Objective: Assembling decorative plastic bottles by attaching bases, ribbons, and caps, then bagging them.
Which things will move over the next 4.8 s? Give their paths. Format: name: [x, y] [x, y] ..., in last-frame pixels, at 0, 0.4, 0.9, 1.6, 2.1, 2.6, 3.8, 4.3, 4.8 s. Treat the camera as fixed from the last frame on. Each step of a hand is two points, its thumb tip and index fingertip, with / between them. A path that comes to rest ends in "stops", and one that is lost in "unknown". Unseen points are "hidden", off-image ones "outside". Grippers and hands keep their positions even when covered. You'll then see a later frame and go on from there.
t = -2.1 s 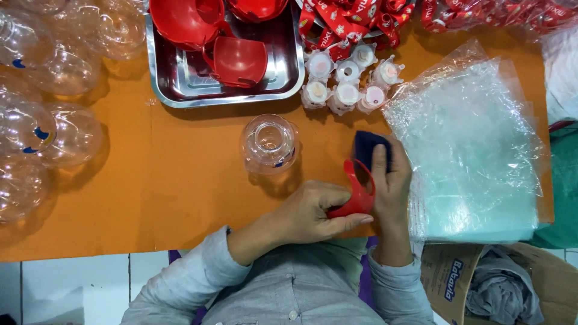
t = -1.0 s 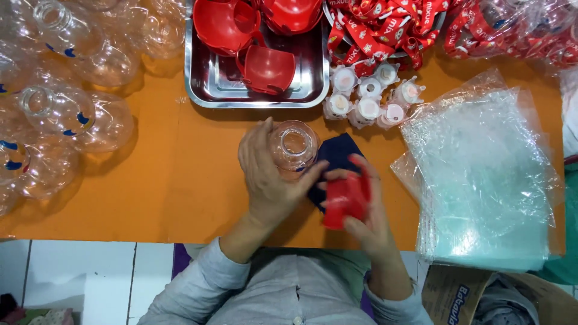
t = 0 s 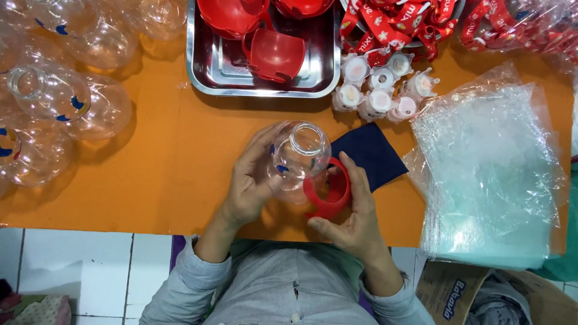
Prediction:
clear snowman-shaped plastic bottle: [297, 159] [283, 165] [279, 175] [270, 176] [265, 188] [266, 194] [286, 169] [270, 145] [268, 157]
red plastic bottle base: [328, 188] [316, 197] [311, 203] [298, 203] [294, 207] [292, 211] [293, 174] [271, 144] [269, 153]
left hand: [283, 178]/[285, 124] [304, 213]/[293, 142] [290, 203]/[290, 149] [285, 201]/[283, 151] [277, 215]/[279, 164] [271, 225]/[281, 154] [296, 218]/[267, 135] [282, 183]/[248, 120] [292, 190]/[244, 134]
right hand: [308, 222]/[344, 154] [293, 235]/[336, 163] [291, 238]/[326, 169] [278, 236]/[314, 173] [279, 237]/[304, 171] [280, 242]/[295, 172] [284, 203]/[317, 128] [274, 185]/[275, 120] [282, 186]/[285, 122]

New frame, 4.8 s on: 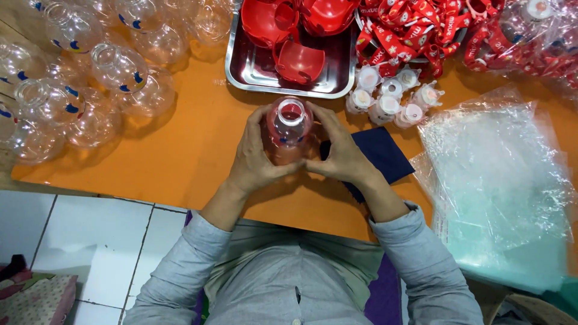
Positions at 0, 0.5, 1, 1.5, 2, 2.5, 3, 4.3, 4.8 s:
clear snowman-shaped plastic bottle: [288, 133] [287, 124] [288, 121] [289, 119] [289, 120] [291, 112] stops
red plastic bottle base: [289, 128] [287, 119] [289, 115] [289, 115] [290, 115] [292, 110] stops
left hand: [306, 164]/[270, 109] [303, 158]/[272, 101] [304, 160]/[271, 102] [308, 157]/[276, 101] [307, 153]/[274, 99] [298, 155]/[266, 101] [307, 174]/[295, 137] [372, 158]/[385, 121] [379, 156]/[396, 121]
right hand: [298, 163]/[306, 102] [302, 152]/[309, 106] [300, 152]/[314, 105] [304, 145]/[315, 109] [309, 141]/[319, 113] [335, 116]/[338, 139] [331, 122]/[340, 149] [368, 94]/[360, 105] [408, 50]/[416, 55]

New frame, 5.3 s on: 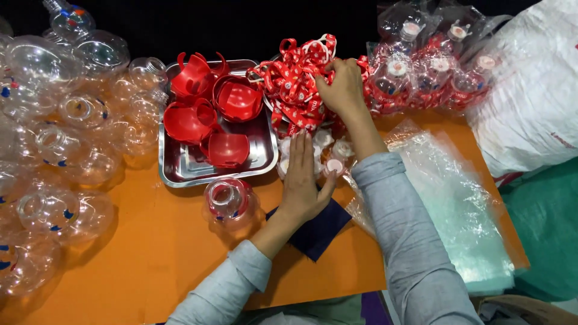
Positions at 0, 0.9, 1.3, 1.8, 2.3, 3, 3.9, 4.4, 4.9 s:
red lanyard with white ring: [314, 63] [309, 34] [345, 69] [327, 238] [317, 268] [295, 265] [280, 279] [284, 244] [268, 233]
left hand: [334, 171]/[309, 136] [333, 144]/[314, 111] [328, 186]/[267, 145] [303, 216]/[310, 191] [281, 232]/[285, 210] [181, 264]/[186, 241] [266, 265]/[280, 256] [186, 249]/[182, 276] [172, 267]/[207, 289]
right hand: [318, 78]/[326, 72] [342, 18]/[334, 20] [399, 19]/[404, 28] [354, 191]/[352, 161] [343, 228]/[333, 210] [408, 221]/[405, 213] [316, 254]/[313, 248] [399, 188]/[389, 191] [365, 178]/[353, 186]

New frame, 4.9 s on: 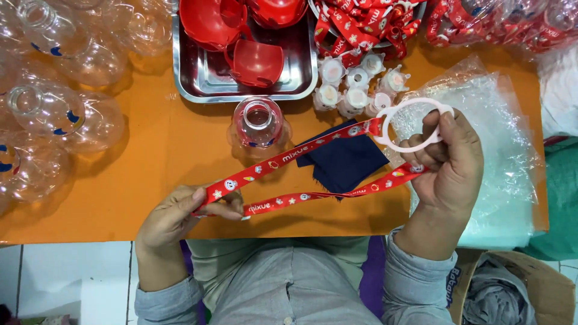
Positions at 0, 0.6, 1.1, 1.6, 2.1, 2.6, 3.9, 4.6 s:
red lanyard with white ring: [325, 167] [335, 162] [331, 170] [277, 188] [266, 177] [262, 173] [265, 179] [265, 179]
left hand: [201, 190]/[237, 216] [215, 184]/[226, 190] [223, 211]/[233, 181] [262, 177]/[269, 187] [240, 122]/[240, 128] [236, 108]/[237, 108] [231, 121]/[228, 131] [235, 121]/[224, 124]
right hand: [446, 116]/[426, 124] [479, 98]/[456, 105] [413, 117]/[387, 127] [306, 141]/[291, 149] [277, 124]/[285, 126] [275, 106]/[277, 123] [286, 116]/[288, 131] [283, 120]/[285, 127]

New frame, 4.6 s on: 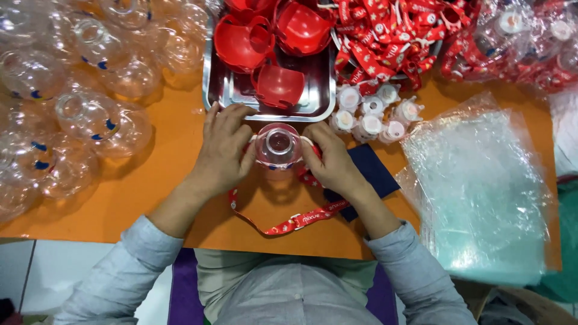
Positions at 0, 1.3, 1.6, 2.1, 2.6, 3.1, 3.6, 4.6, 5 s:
clear snowman-shaped plastic bottle: [279, 152] [282, 160] [315, 157] [449, 150] [293, 179] [297, 169] [280, 162] stops
red plastic bottle base: [279, 147] [283, 158] [309, 158] [404, 153] [293, 181] [295, 173] [279, 166] stops
navy blue cloth: [368, 176] [368, 176] [368, 176] [368, 176] [368, 176] [368, 176] [360, 176] [380, 155] [350, 169]
red lanyard with white ring: [284, 197] [289, 202] [273, 190] [319, 175] [305, 212] [313, 195] stops
left hand: [256, 140]/[246, 142] [255, 163]/[253, 152] [249, 174]/[247, 159] [229, 192]/[233, 177] [293, 216]/[270, 142] [297, 199]/[289, 141] [286, 197]/[271, 134] [290, 192]/[270, 134] [281, 198]/[269, 134]
right hand: [303, 141]/[303, 148] [270, 185]/[286, 133] [303, 177]/[325, 129] [438, 169]/[474, 117] [287, 201]/[290, 149] [294, 194]/[310, 142] [363, 168]/[388, 150] [396, 161]/[379, 164] [368, 163]/[352, 166]

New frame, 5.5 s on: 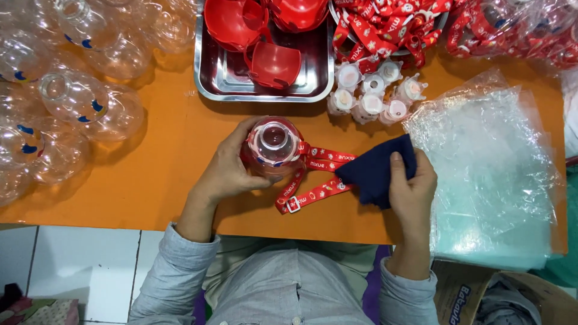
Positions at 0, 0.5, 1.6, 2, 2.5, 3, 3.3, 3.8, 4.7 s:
navy blue cloth: [379, 170] [366, 161] [365, 170] stops
white bottle cap: [369, 107] [369, 107] [369, 107] [366, 104] [363, 101] [286, 140] [287, 137] [287, 140] [283, 136]
left hand: [282, 182]/[270, 120] [289, 187]/[274, 125] [287, 172]/[266, 111] [288, 171]/[266, 112] [293, 178]/[273, 118] [295, 180]/[277, 122] [294, 181]/[276, 123] [292, 179]/[276, 123] [291, 177]/[275, 121]
right hand: [399, 152]/[394, 157] [381, 158]/[394, 144] [373, 115]/[385, 102] [363, 110]/[372, 108] [371, 107]/[373, 112] [286, 155]/[279, 129] [288, 149]/[273, 118] [286, 153]/[270, 126] [290, 151]/[262, 129]

